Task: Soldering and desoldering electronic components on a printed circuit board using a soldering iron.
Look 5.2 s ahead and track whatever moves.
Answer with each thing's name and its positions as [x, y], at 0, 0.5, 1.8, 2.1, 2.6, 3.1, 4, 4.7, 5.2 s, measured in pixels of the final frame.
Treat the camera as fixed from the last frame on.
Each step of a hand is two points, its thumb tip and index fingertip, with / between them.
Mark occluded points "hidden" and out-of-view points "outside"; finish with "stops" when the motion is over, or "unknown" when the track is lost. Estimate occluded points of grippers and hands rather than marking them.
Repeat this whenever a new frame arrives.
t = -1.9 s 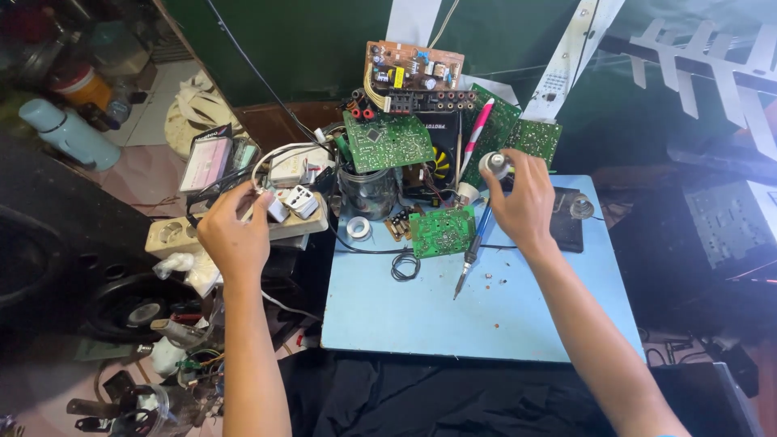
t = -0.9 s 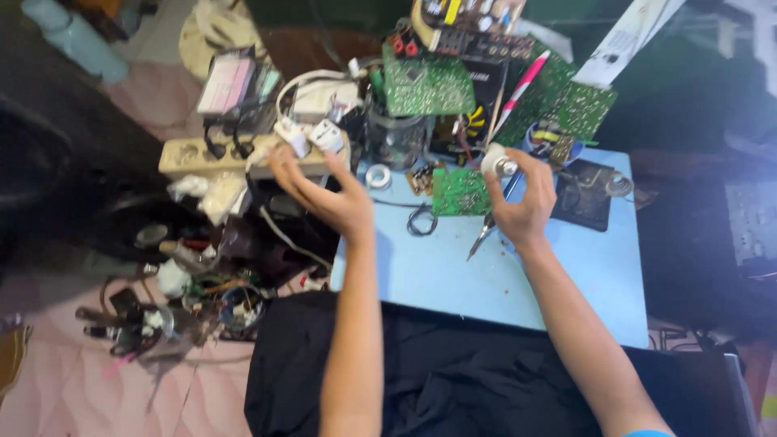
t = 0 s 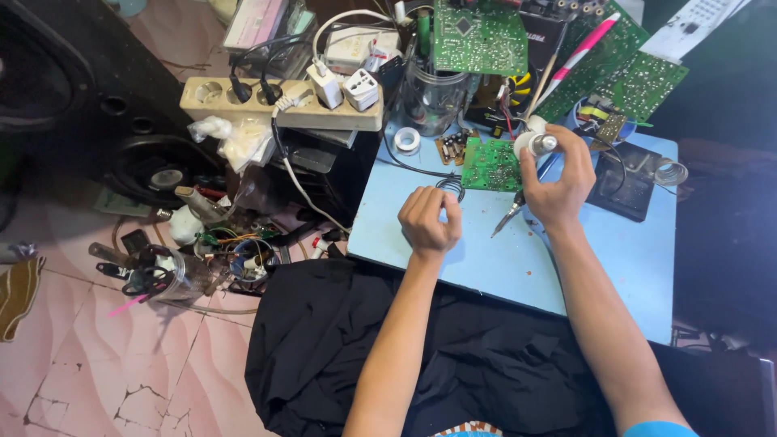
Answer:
small white light bulb with metal base: [534, 144] [514, 155] [511, 153] [512, 153] [529, 141] [532, 142] [515, 153] [501, 175] [501, 179]
left hand: [448, 194]/[445, 218] [443, 194]/[439, 218] [329, 283]/[331, 286] [325, 247]/[321, 255] [319, 246]/[320, 248] [311, 230]/[302, 226] [351, 190]/[345, 196] [382, 191]/[380, 192] [370, 158]/[364, 157]
right hand: [522, 144]/[545, 135] [506, 150]/[529, 143] [509, 155]/[525, 145] [506, 153]/[528, 142] [519, 143]/[541, 133] [524, 143]/[545, 136] [505, 156]/[527, 141] [486, 171]/[502, 151] [484, 174]/[500, 154]

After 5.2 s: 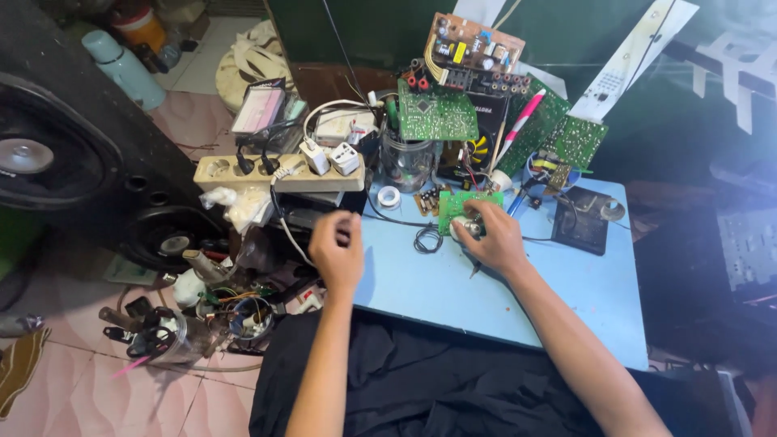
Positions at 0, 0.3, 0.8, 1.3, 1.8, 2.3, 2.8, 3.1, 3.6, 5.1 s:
small white light bulb with metal base: [465, 226] [470, 229] [469, 227] [466, 227] [466, 227] [466, 227] [466, 227] [467, 226] [432, 190] [330, 126]
left hand: [353, 214]/[348, 214] [314, 139]/[304, 130] [315, 137]/[310, 132] [315, 135]/[312, 135] [315, 137]/[310, 133] [313, 138]/[308, 133] [313, 139]/[304, 134] [317, 136]/[306, 132] [316, 141]/[308, 135] [311, 127]/[304, 117]
right hand: [453, 223]/[464, 206] [453, 224]/[463, 205] [455, 222]/[464, 203] [539, 200]/[519, 194] [476, 207]/[484, 212] [452, 225]/[455, 208] [472, 212]/[479, 199] [462, 240]/[472, 214] [432, 200]/[433, 180] [334, 122]/[341, 114]

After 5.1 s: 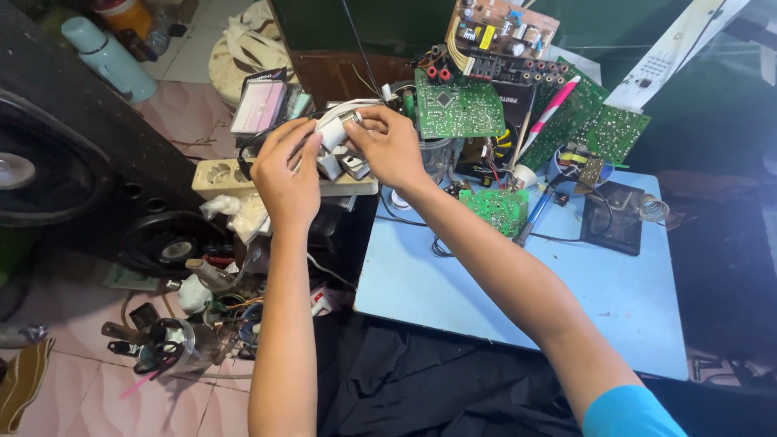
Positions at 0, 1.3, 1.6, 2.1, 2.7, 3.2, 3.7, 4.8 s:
small white light bulb with metal base: [339, 129] [427, 268] stops
blue-handled soldering iron: [532, 221] [532, 221] [532, 221] [532, 221] [532, 221] [532, 221] [549, 240] [602, 197]
left hand: [319, 135]/[311, 122] [316, 135]/[312, 134] [313, 135]/[310, 131] [309, 136]/[312, 125] [309, 137]/[313, 129] [310, 129]/[312, 119] [304, 128]/[293, 119] [443, 281]/[422, 246]
right hand: [344, 124]/[350, 114] [428, 264]/[426, 251] [443, 242]/[435, 231] [454, 270]/[429, 244] [444, 290]/[427, 252] [486, 221]/[482, 212] [505, 220]/[515, 219] [562, 194]/[579, 179]

